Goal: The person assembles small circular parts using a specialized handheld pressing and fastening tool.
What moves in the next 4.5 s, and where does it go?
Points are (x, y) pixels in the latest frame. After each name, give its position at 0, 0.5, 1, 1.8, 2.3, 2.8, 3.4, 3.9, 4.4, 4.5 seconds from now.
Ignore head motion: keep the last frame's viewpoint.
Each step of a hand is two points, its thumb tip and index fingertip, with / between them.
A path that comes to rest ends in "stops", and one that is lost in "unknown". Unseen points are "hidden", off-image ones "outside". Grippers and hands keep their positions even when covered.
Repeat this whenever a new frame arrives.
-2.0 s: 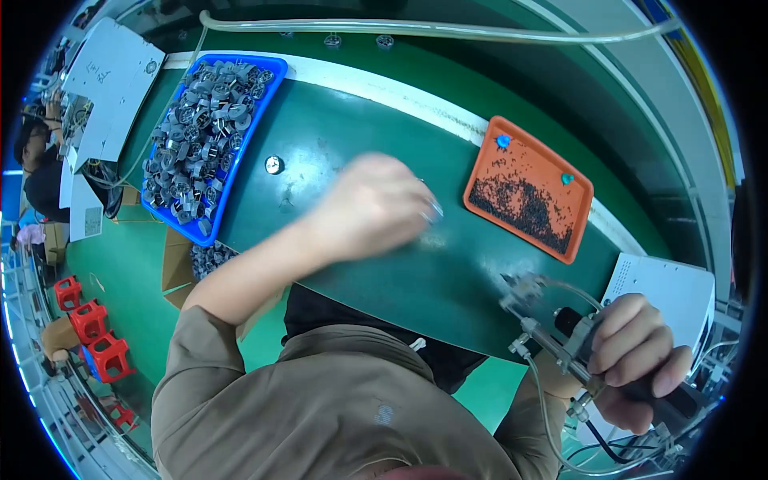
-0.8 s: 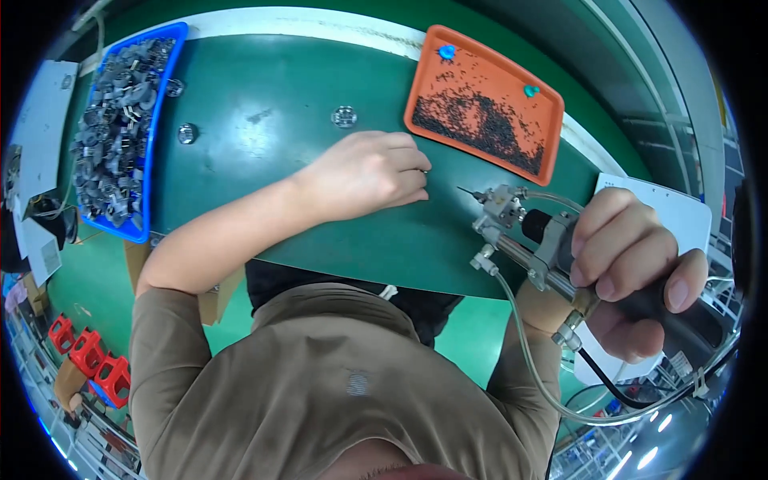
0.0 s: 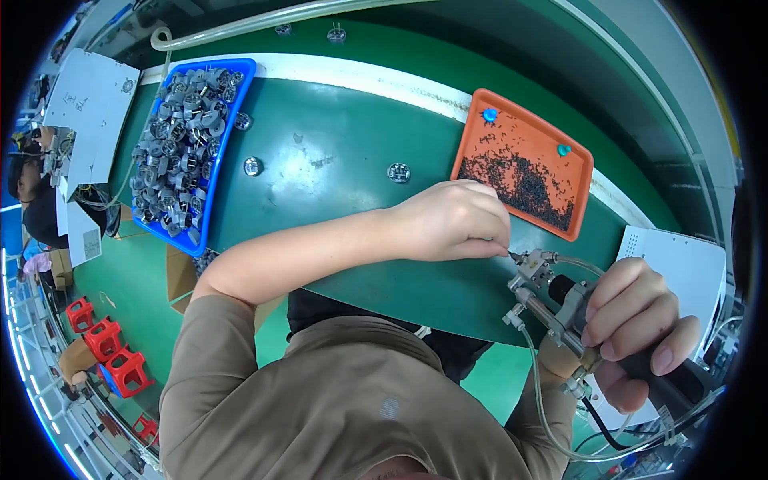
handheld pneumatic screwdriver: (576, 310) (590, 313) (592, 314) (586, 302) (594, 314) (595, 307) (579, 293) (582, 286) (578, 288) (584, 295)
small round plug part: hidden hidden (478, 251) (478, 251) (478, 251) (478, 251) (469, 245) (465, 241) stops
small round plug part: (336, 35) (336, 35) (353, 31) (369, 37) (329, 120) stops
small round plug part: (283, 29) (283, 29) hidden hidden hidden (382, 82) (383, 123) stops
left hand: (494, 257)/(501, 245) (504, 252)/(511, 249) (377, 42)/(388, 6) (362, 47)/(366, 34) (334, 72)/(346, 45) (376, 89)/(396, 70) (451, 249)/(458, 242) (451, 254)/(451, 245) stops
right hand: (613, 423)/(658, 362) (626, 427)/(671, 369) (614, 416)/(660, 363) (594, 415)/(650, 352) (602, 410)/(656, 353) (631, 417)/(677, 354) (642, 408)/(672, 330) (653, 405)/(681, 316) (656, 407)/(686, 309) (656, 409)/(688, 315)

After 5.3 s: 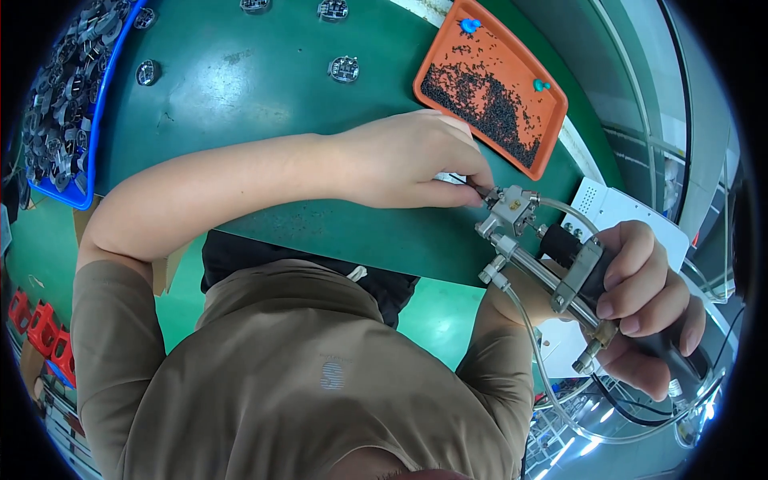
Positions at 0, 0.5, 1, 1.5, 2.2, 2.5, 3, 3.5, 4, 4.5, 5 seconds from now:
handheld pneumatic screwdriver: (583, 270) (615, 288) (604, 262) (580, 249) (552, 236) (553, 234) (547, 235) (552, 223) (583, 257) (542, 249) (535, 240)
left hand: (466, 202)/(476, 190) (481, 133)/(482, 131) (419, 172)/(416, 155) (410, 179)/(413, 169) stops
right hand: (642, 410)/(684, 346) (637, 424)/(690, 371) (652, 391)/(706, 319) (653, 384)/(687, 307) (617, 373)/(657, 302) (614, 375)/(658, 303) (613, 377)/(653, 307) (627, 310)/(647, 258) (653, 377)/(695, 311) (611, 389)/(660, 318) (601, 388)/(648, 317)

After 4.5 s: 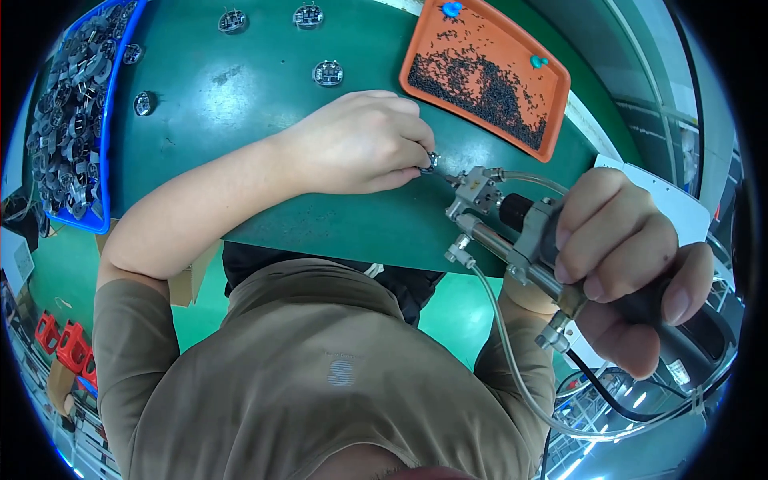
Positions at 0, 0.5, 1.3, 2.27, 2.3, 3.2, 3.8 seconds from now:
handheld pneumatic screwdriver: (539, 238) (528, 229) (576, 291) (597, 285) (599, 284) (588, 256) (554, 221)
small round plug part: (430, 162) (420, 160) (402, 156) hidden hidden hidden hidden
small round plug part: (328, 73) (328, 73) (328, 73) (328, 73) (328, 73) (430, 157) (427, 156)
right hand: (621, 392)/(673, 314) (608, 391)/(658, 314) (616, 424)/(678, 360) (627, 397)/(681, 331) (627, 396)/(682, 330) (638, 394)/(687, 324) (627, 376)/(674, 291)

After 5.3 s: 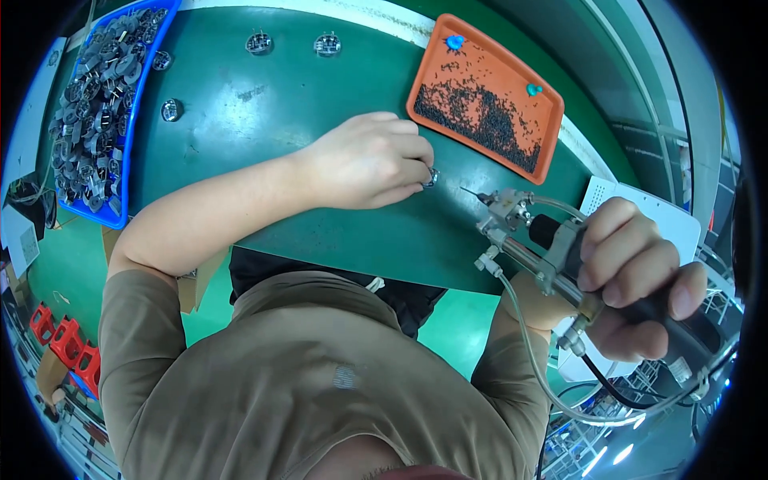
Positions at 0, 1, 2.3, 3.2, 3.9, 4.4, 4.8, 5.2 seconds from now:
handheld pneumatic screwdriver: (564, 252) (513, 236) (582, 266) (545, 232) (528, 221) (527, 222) (523, 216) (554, 240)
small round plug part: (326, 46) (326, 46) (326, 46) (426, 176) stops
left hand: (412, 188)/(417, 180) (412, 188)/(419, 178) (172, 35)/(165, 23) (409, 188)/(414, 178) unknown
right hand: (643, 370)/(677, 300) (599, 358)/(631, 288) (639, 361)/(667, 313) (614, 348)/(649, 280) (603, 341)/(639, 271) (595, 345)/(630, 281) (599, 333)/(626, 274) (623, 354)/(654, 298)

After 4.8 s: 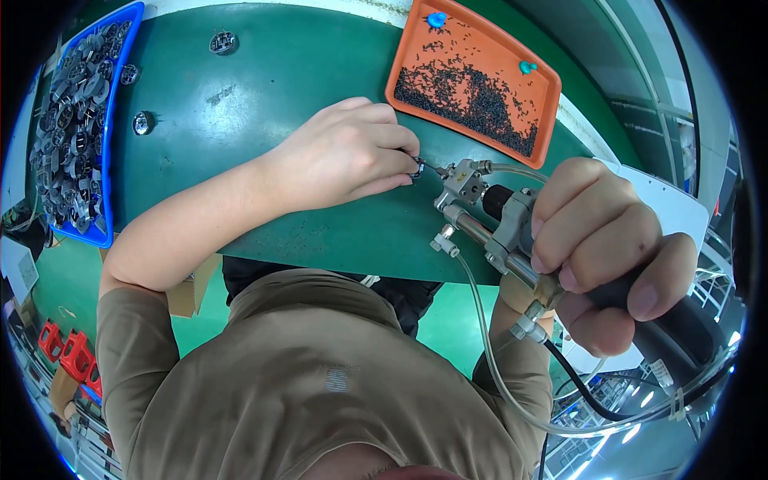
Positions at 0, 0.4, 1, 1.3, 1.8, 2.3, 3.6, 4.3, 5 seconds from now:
handheld pneumatic screwdriver: (521, 228) (557, 255) (559, 255) (513, 258) (504, 257) (502, 253) (576, 278) (566, 273) (559, 268)
small round plug part: (223, 43) (223, 43) (223, 43) (223, 43) (223, 43) (223, 43) (223, 43) (367, 152) (371, 167)
right hand: (600, 366)/(638, 308) (624, 386)/(665, 331) (642, 388)/(683, 322) (594, 406)/(641, 345) (574, 410)/(621, 349) (574, 408)/(621, 345) (635, 381)/(674, 325) (617, 409)/(672, 344) (611, 410)/(668, 346)

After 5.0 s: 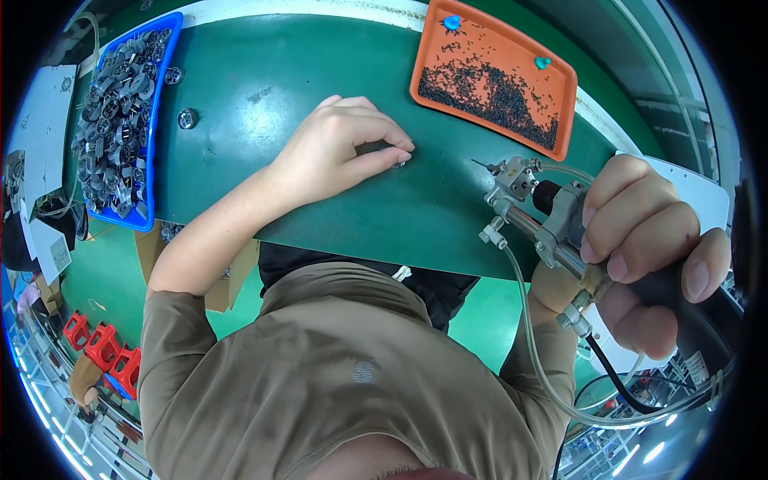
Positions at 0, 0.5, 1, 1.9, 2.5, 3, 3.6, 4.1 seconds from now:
handheld pneumatic screwdriver: (568, 223) (556, 221) (571, 226) (534, 205) (519, 197) (578, 231) (536, 217) (516, 219)
small round plug part: (401, 160) (398, 160) (395, 161) (439, 168) stops
left hand: (393, 157)/(396, 147) (389, 163)/(397, 154) (374, 174)/(390, 155) (424, 182)/(431, 172) stops
right hand: (635, 379)/(686, 290) (615, 399)/(670, 302) (637, 395)/(696, 310) (626, 362)/(663, 260) (611, 345)/(638, 253) (656, 366)/(701, 287) (641, 359)/(688, 270) (608, 376)/(661, 287)

